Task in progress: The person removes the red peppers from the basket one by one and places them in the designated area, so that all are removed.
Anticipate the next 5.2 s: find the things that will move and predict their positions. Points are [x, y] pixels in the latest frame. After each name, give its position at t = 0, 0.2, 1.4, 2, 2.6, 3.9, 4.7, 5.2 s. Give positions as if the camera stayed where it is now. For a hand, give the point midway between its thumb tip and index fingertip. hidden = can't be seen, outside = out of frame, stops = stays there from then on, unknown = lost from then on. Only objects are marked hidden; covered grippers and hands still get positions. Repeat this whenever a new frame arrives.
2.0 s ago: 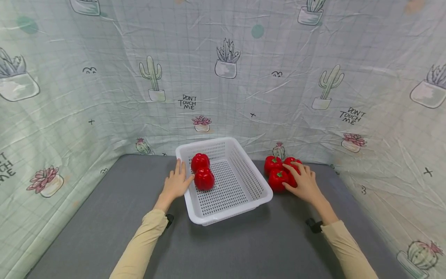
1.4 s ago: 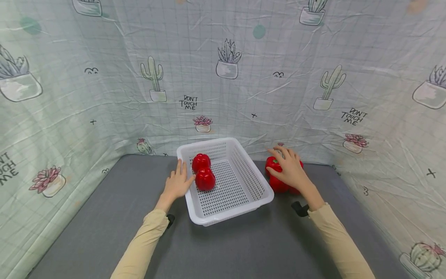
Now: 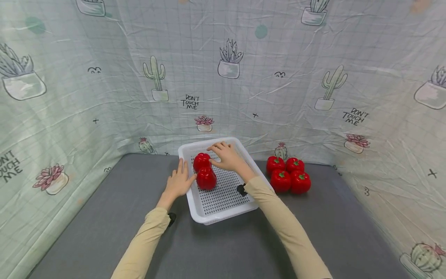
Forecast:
red bell pepper: [206, 179] [206, 179] [206, 180] [207, 182] [210, 179] [219, 171] [225, 166] [233, 169]
right hand: [207, 155] [203, 160] [204, 180] [205, 182] [207, 180] [214, 174] [218, 170] [229, 171]

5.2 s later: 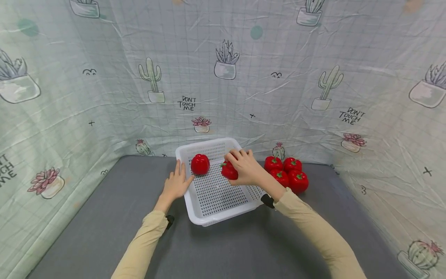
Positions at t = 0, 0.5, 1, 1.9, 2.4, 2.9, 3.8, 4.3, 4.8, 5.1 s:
red bell pepper: [230, 170] [236, 176] [243, 181] [261, 191] [273, 193] [282, 195] stops
right hand: [226, 172] [234, 180] [241, 185] [255, 190] [268, 193] [279, 196] [280, 200] stops

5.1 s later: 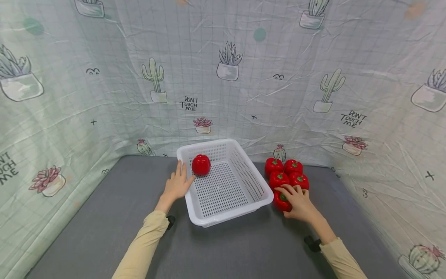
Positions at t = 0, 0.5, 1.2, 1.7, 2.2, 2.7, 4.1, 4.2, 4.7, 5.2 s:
right hand: [278, 203] [278, 204] [277, 203] [274, 199] [268, 192] [260, 189] [218, 144] [216, 144] [206, 151] [198, 163]

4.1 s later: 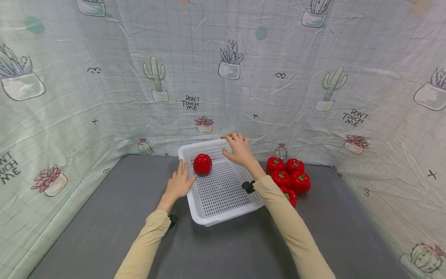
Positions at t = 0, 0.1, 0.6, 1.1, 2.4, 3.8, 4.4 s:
red bell pepper: [202, 164] [202, 164] [202, 164] [201, 165] [206, 171] [216, 170] [218, 166]
right hand: [220, 144] [218, 144] [208, 151] [200, 163] [202, 170] [212, 168] [214, 165]

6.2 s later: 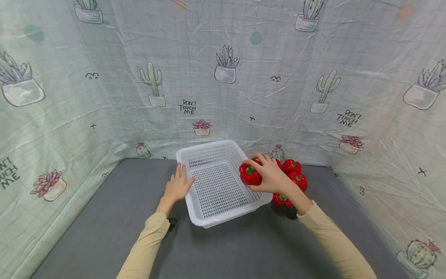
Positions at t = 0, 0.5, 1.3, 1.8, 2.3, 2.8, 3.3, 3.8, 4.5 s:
red bell pepper: [250, 173] [263, 184] [287, 196] [299, 200] [304, 201] [307, 199] [306, 198] [306, 200] [304, 202]
right hand: [244, 176] [256, 186] [282, 197] [292, 200] [300, 202] [303, 200] [302, 199] [301, 200] [300, 202]

